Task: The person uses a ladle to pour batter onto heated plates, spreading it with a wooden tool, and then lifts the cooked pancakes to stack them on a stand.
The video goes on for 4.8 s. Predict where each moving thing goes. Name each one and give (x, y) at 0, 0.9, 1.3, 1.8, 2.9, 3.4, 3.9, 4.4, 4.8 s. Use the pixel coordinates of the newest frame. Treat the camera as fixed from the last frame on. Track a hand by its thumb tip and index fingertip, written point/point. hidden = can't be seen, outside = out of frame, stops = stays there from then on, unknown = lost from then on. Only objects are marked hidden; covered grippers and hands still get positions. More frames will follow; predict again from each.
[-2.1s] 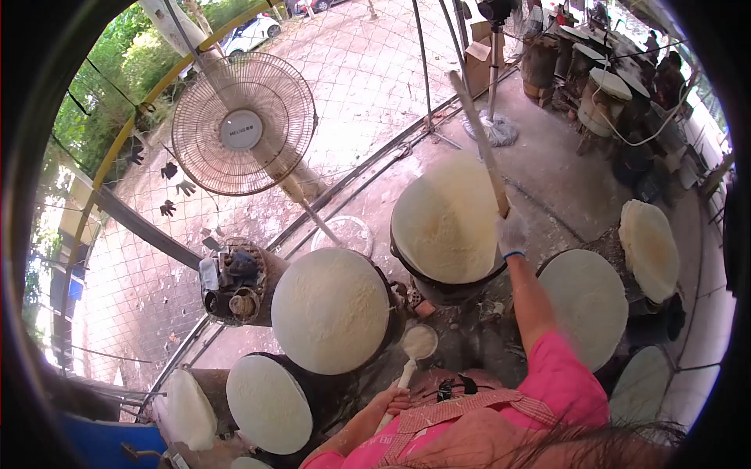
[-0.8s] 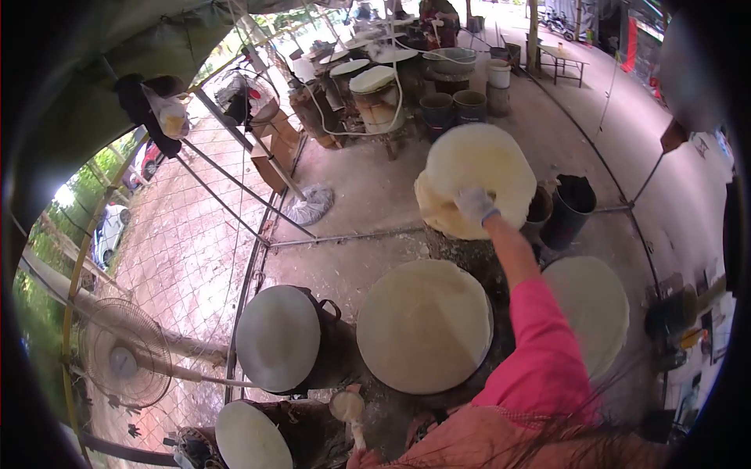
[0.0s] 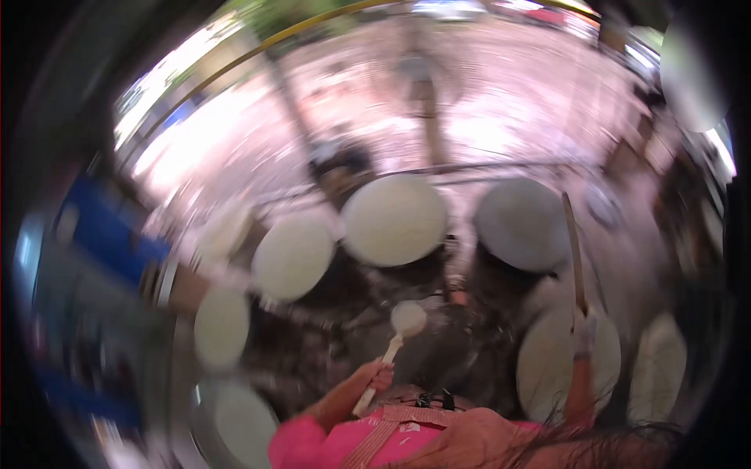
metal ladle with wooden handle: (394, 345) (265, 458) (209, 450) (116, 434) (507, 204) (527, 191) (470, 206) (461, 213) (462, 219)
long flat wooden spreader: (576, 256) (245, 438) (234, 429) (148, 399) (568, 263) (561, 254) (559, 225) (528, 217) (527, 219)
left hand: (389, 355)/(390, 353) (268, 457)/(269, 455) (213, 455)/(217, 454) (134, 449)/(137, 450) (501, 222)/(503, 215) (514, 206)/(522, 188) (448, 226)/(458, 208) (441, 233)/(454, 217) (441, 244)/(446, 226)
right hand: (577, 307)/(577, 308) (248, 419)/(250, 413) (256, 429)/(262, 420) (190, 410)/(191, 405) (566, 326)/(569, 329) (552, 268)/(554, 268) (552, 250)/(555, 252) (521, 243)/(524, 247) (541, 251)/(539, 251)

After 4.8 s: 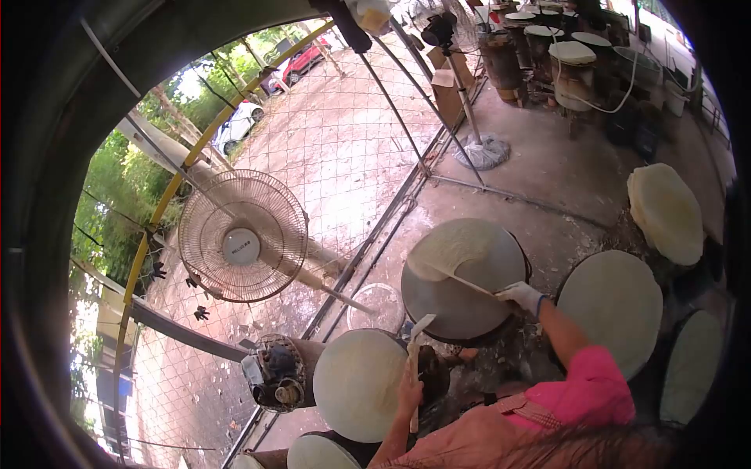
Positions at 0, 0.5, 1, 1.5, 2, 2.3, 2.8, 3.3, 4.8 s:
metal ladle with wooden handle: (414, 346) (412, 351) (407, 385) (406, 403) (398, 428) (381, 440) (384, 447) (418, 427) (400, 410)
long flat wooden spreader: (462, 281) (471, 260) (451, 257) (443, 282) (495, 330) (483, 352) (512, 330) (482, 333) (527, 273)
left hand: (422, 385)/(409, 364) (423, 387)/(407, 367) (422, 413)/(402, 396) (424, 428)/(403, 414) (407, 452)/(398, 432) (383, 466)/outside outside (404, 467)/outside (401, 428)/(394, 438)
right hand: (502, 292)/(499, 290) (507, 267)/(506, 267) (487, 259)/(486, 259) (488, 273)/(485, 272) (533, 382)/(532, 372) (503, 388)/(508, 381) (515, 359)/(519, 352) (504, 358)/(510, 354) (532, 298)/(533, 294)

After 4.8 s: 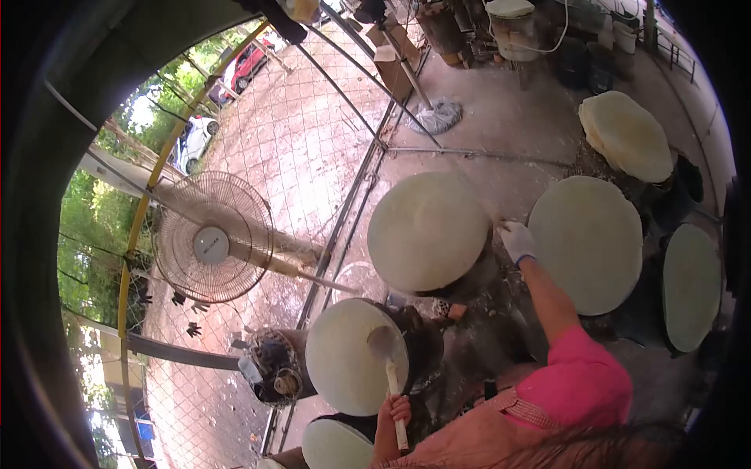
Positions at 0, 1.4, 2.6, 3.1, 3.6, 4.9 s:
metal ladle with wooden handle: (391, 372) (431, 357) (539, 416) (554, 408) (566, 398) (584, 363)
long flat wooden spreader: (486, 211) (503, 281) (641, 338) (655, 326) hidden (658, 185)
large thin round pancake: (691, 286) (691, 286) (691, 286) (692, 286) (723, 233) (640, 137)
left hand: (396, 391)/(391, 402) (428, 385)/(430, 401) (531, 429)/(526, 444) (543, 424)/(539, 440) (555, 414)/(548, 430) (584, 385)/(587, 401)
right hand: (497, 233)/(498, 231) (526, 311)/(535, 301) (669, 367)/(676, 356) (687, 349)/(690, 343) unknown

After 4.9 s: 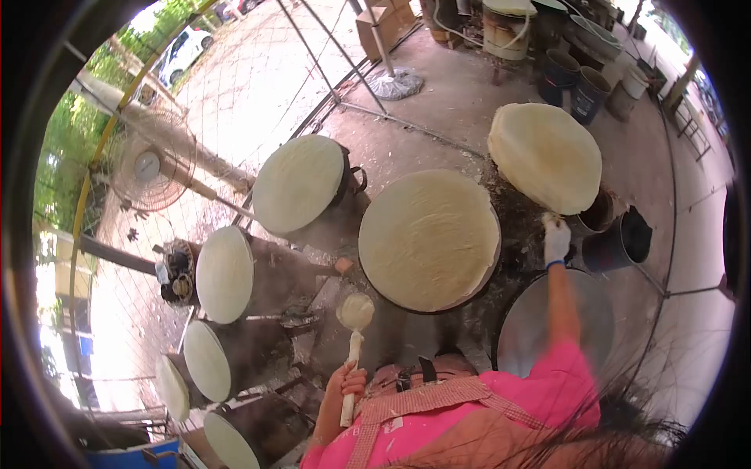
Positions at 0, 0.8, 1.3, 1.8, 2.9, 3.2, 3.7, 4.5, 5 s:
metal ladle with wooden handle: (356, 340) (291, 346) (298, 344) hidden hidden outside outside outside outside
long flat wooden spreader: (549, 213) (368, 149) (406, 90) (528, 122) (292, 354) (276, 464) outside outside outside
large thin round pancake: (544, 156) (522, 183) (522, 183) (522, 183) hidden hidden hidden hidden hidden
large thin round pancake: (428, 240) (361, 249) (383, 228) (577, 150) hidden hidden hidden hidden hidden
left hand: (349, 360)/(345, 375) (291, 361)/(287, 368) (297, 358)/(291, 367) unknown
right hand: (547, 215)/(550, 221) (424, 231)/(441, 227) (474, 166)/(484, 163) (561, 137)/(564, 136) (332, 339)/(335, 329) (287, 442)/(282, 432) outside outside outside

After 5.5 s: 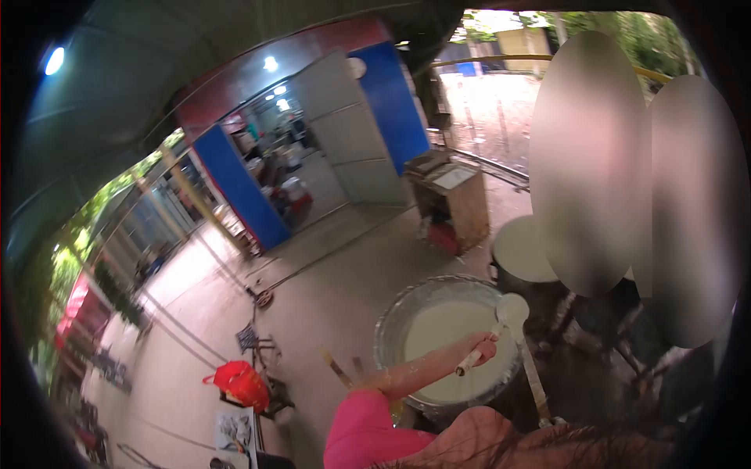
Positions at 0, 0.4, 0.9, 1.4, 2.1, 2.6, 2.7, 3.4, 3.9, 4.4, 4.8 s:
metal ladle with wooden handle: (496, 329) (629, 420) hidden hidden hidden hidden hidden outside outside stops
long flat wooden spreader: (532, 373) (604, 468) hidden hidden hidden hidden hidden hidden hidden hidden hidden
left hand: (494, 334)/(488, 338) (621, 418)/(616, 419) unknown
right hand: (545, 422)/(547, 428) outside unknown

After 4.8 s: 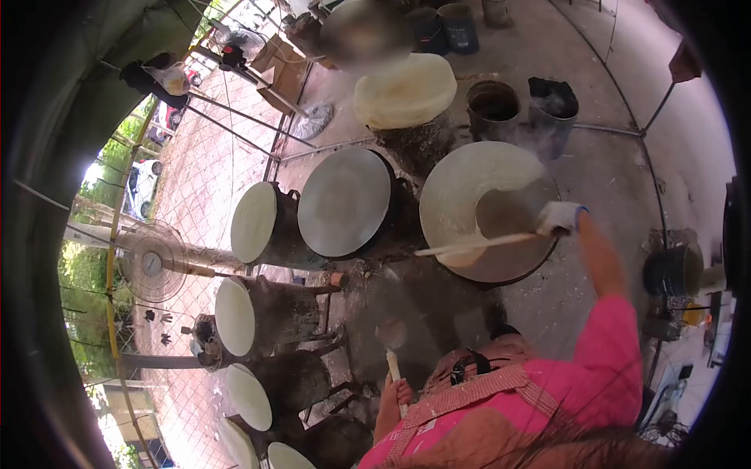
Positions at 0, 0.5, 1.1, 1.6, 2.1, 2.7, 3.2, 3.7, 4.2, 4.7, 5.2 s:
metal ladle with wooden handle: (392, 359) (377, 361) (366, 380) (388, 371) (408, 356) (398, 358) (378, 360) (407, 284) (403, 305) (344, 400) outside
long flat wooden spreader: (481, 244) (463, 290) (517, 278) (532, 247) (508, 275) (510, 241) (555, 218) (530, 269) (485, 286) (345, 338) outside
left hand: (403, 379)/(398, 382) (379, 383)/(377, 378) (366, 405)/(363, 410) (382, 389)/(376, 399) (401, 374)/(394, 382) (393, 377)/(385, 385) (374, 378)/(369, 386) (408, 300)/(402, 308) (416, 324)/(412, 324) (358, 409)/(362, 412) outside
right hand: (547, 234)/(543, 234) (490, 343)/(496, 339) (521, 328)/(527, 324) (533, 300)/(538, 296) (532, 313)/(538, 308) (530, 274)/(534, 266) (549, 275)/(551, 270) (550, 301)/(554, 298) (508, 343)/(512, 339) (402, 344)/(403, 340) (361, 462)/(355, 456)

